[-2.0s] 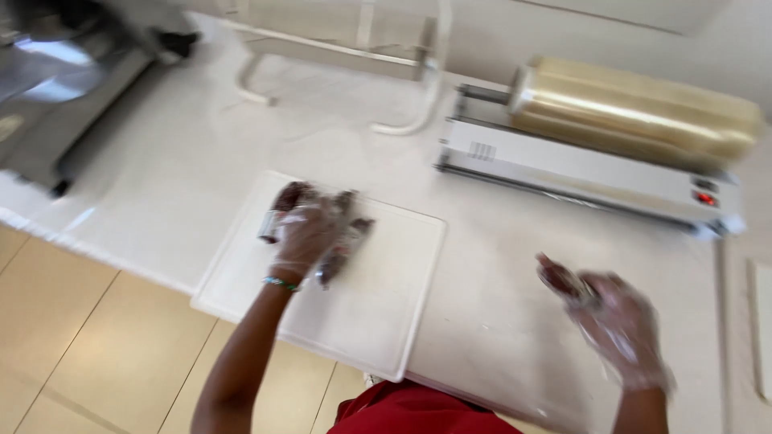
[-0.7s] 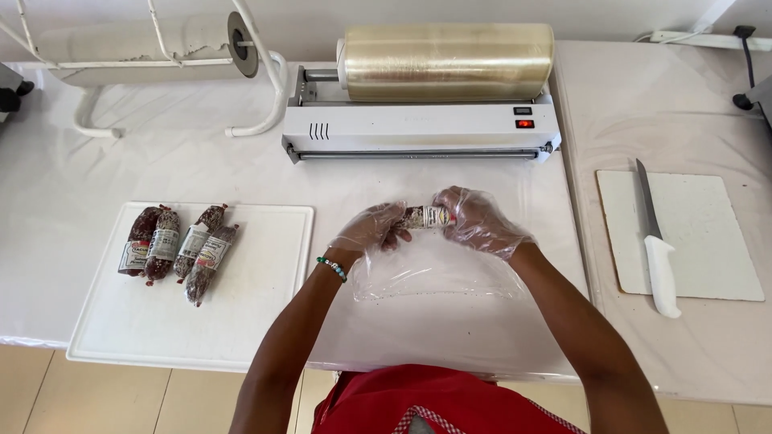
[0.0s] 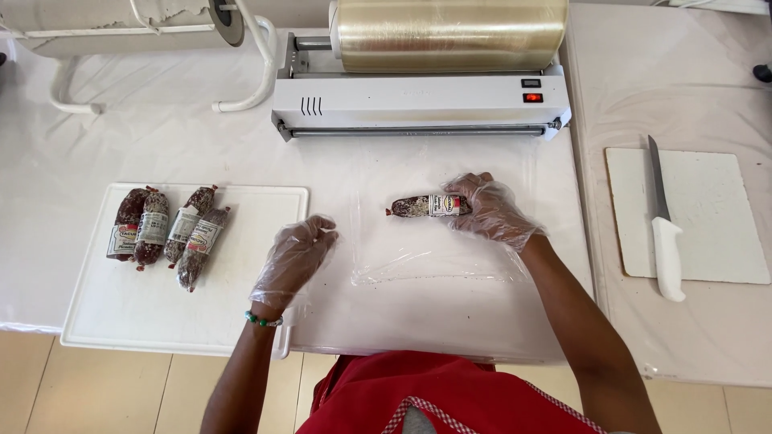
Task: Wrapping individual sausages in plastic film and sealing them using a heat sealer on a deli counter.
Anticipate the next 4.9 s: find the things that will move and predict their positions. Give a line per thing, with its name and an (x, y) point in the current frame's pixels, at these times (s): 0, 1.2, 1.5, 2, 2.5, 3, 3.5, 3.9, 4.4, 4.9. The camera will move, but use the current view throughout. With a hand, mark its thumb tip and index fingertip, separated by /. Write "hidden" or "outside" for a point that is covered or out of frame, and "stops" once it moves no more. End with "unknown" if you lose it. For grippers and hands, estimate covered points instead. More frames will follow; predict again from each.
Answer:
sheet of clear plastic film: (437, 235) (453, 244) (452, 242) (448, 237) (441, 199) (432, 199) (435, 193) (421, 187) (424, 182) (436, 196)
left hand: (333, 235)/(338, 230) (356, 288)/(354, 285) (359, 286)/(355, 282) (355, 278)/(353, 273) (357, 222)/(360, 225) (354, 187)/(358, 191) (353, 170)/(352, 175) (357, 166)/(352, 170) (436, 222)/(424, 207) (430, 219)/(423, 206)
right hand: (452, 224)/(448, 194) (532, 294)/(535, 286) (533, 286)/(544, 271) (480, 251)/(491, 244) (516, 203)/(512, 203) (514, 188)/(511, 197) (517, 172)/(519, 187) (427, 223)/(425, 204) (439, 191)/(430, 181) (493, 213)/(495, 175)

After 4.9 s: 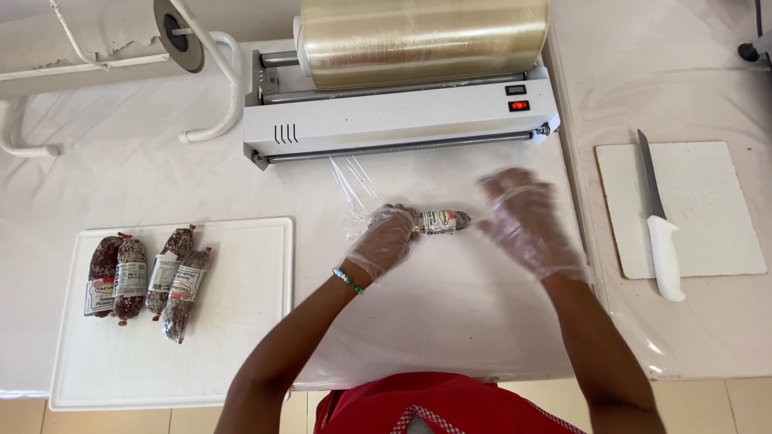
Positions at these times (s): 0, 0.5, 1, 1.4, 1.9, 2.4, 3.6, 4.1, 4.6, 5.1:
labelled salami sausage: (428, 222) (417, 212) (419, 200) (420, 186) (419, 187) (417, 140) (368, 215) (437, 176) (504, 194) (420, 337)
sheet of clear plastic film: (422, 211) (408, 204) (420, 194) (420, 180) (420, 183) (417, 140) (368, 215) (436, 176) (504, 195) (420, 337)
left hand: (418, 235)/(410, 221) (355, 190)/(343, 183) (416, 208)/(405, 195) (411, 211)/(412, 189) (385, 213)/(392, 186) (335, 297)/(352, 266) (392, 234)/(378, 182) (359, 273)/(293, 176) (301, 252)/(343, 253) (379, 237)/(426, 224)
right hand: (482, 228)/(482, 187) (428, 220)/(425, 214) (428, 216)/(434, 198) (445, 188)/(452, 178) (422, 188)/(417, 172) (414, 140)/(425, 117) (405, 215)/(359, 209) (408, 190)/(416, 151) (423, 225)/(442, 177) (401, 349)/(392, 331)

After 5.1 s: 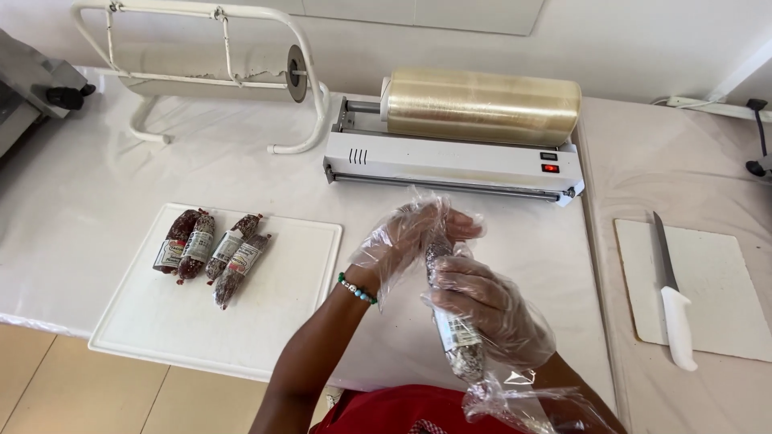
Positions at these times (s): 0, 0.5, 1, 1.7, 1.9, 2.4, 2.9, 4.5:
labelled salami sausage: (452, 307) (461, 311) (456, 255) (413, 271) (412, 261) (457, 230) (433, 240) hidden
sheet of clear plastic film: (452, 307) (460, 311) (463, 255) (412, 259) (411, 258) (456, 230) (433, 241) hidden
left hand: (435, 217)/(471, 218) (433, 271)/(437, 264) (446, 284)/(439, 209) (436, 160)/(411, 188) (432, 216)/(419, 232) (432, 227)/(420, 206) (397, 172)/(408, 68) (255, 273)/(234, 209)
right hand: (432, 321)/(430, 298) (425, 288)/(429, 253) (421, 254)/(422, 219) (390, 291)/(403, 261) (404, 275)/(429, 244) (430, 265)/(452, 235) (418, 269)/(436, 251) unknown

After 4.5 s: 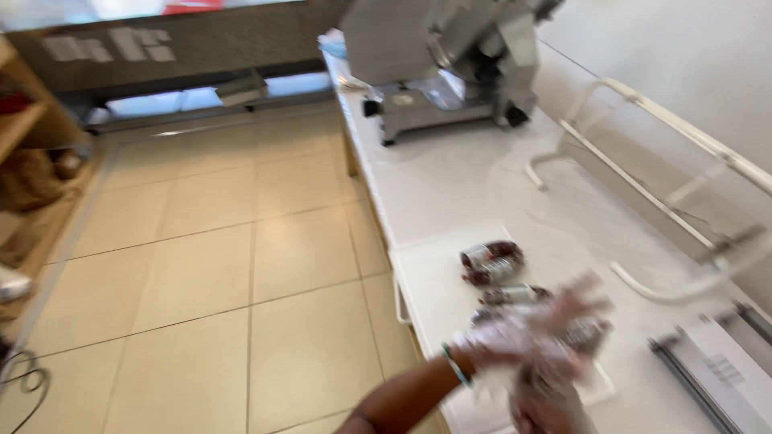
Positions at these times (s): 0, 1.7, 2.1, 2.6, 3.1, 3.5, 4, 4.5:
labelled salami sausage: hidden (491, 261) (577, 373) (558, 363) stops
left hand: (585, 365)/(603, 300) (498, 254)/(503, 249) (586, 391)/(599, 374) (575, 288)/(584, 271) outside/(675, 414) outside/(726, 420) outside outside

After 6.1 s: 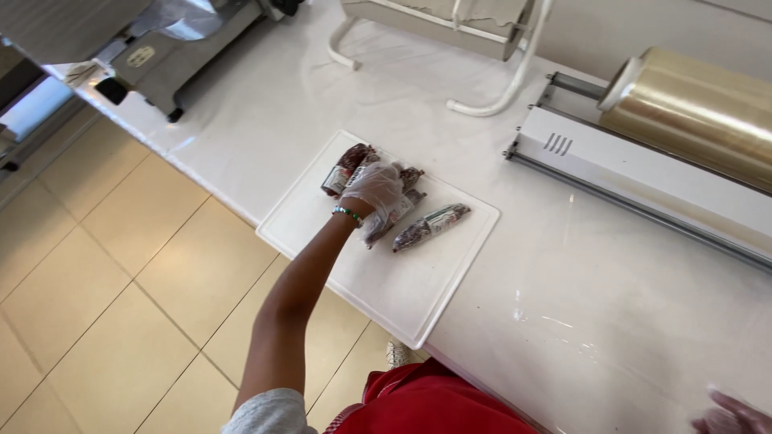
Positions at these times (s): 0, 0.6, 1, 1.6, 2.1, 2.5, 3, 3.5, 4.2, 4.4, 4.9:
labelled salami sausage: (388, 197) (552, 220) (651, 281) (657, 301) (664, 299) (664, 299) (664, 299) (655, 302) (625, 284) (629, 270) (639, 252)
sheet of clear plastic film: (603, 283) (603, 283) (603, 283) (603, 283) (603, 283) (620, 312) (639, 274) (647, 287) (620, 272) (621, 262) (629, 245)
left hand: (403, 190)/(402, 182) (555, 199)/(567, 165) (601, 278)/(620, 257) (602, 294)/(606, 276) (541, 280)/(540, 277) (512, 302)/(516, 308) (567, 231)/(567, 228) (602, 272)/(618, 265) (617, 287)/(623, 269) (626, 271)/(623, 264) (616, 269)/(624, 251)
right hand: (711, 379)/(683, 408) (560, 310)/(597, 258) (648, 299)/(672, 276) (664, 324)/(670, 304) outside/(731, 414) (711, 414)/(716, 419) (761, 341)/(769, 335) (679, 336)/(674, 333) (631, 290)/(631, 281) (637, 281)/(639, 277) (617, 246)/(612, 230)

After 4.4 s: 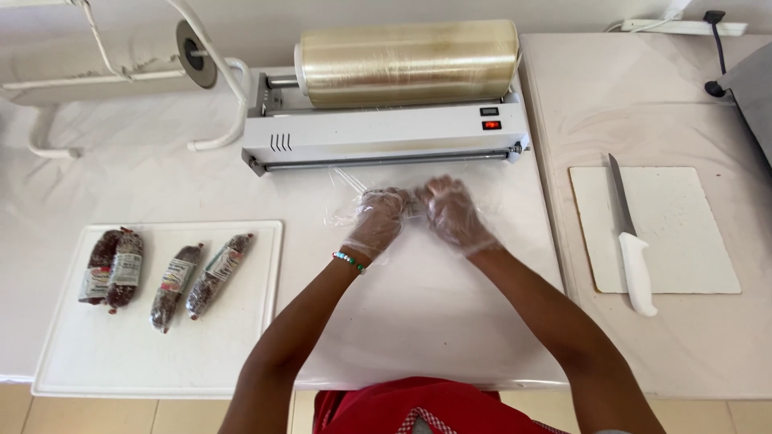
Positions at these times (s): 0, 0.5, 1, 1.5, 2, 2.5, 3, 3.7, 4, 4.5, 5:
labelled salami sausage: (411, 206) (404, 190) (391, 122) (375, 127) (400, 179) (402, 174) (406, 168) (392, 245) (393, 213) (376, 248) (403, 247)
sheet of clear plastic film: (411, 201) (404, 184) (384, 123) (372, 126) (396, 174) (401, 167) (408, 165) (392, 243) (390, 204) (369, 247) (401, 250)
left hand: (403, 210)/(402, 205) (387, 216)/(389, 197) (393, 249)/(405, 237) (366, 138)/(359, 109) (419, 229)/(423, 180) (394, 228)/(351, 144) (413, 222)/(425, 183) (425, 207)/(435, 146) (253, 129)/(179, 79) (328, 145)/(390, 130) (424, 239)/(412, 251)
right hand: (421, 211)/(423, 207) (390, 194)/(380, 183) (405, 133)/(401, 133) (385, 157)/(380, 116) (415, 164)/(398, 166) (411, 144)/(392, 158) (401, 179)/(405, 151) (403, 217)/(378, 196) (398, 214)/(370, 208) (385, 252)/(357, 243) (419, 215)/(396, 229)

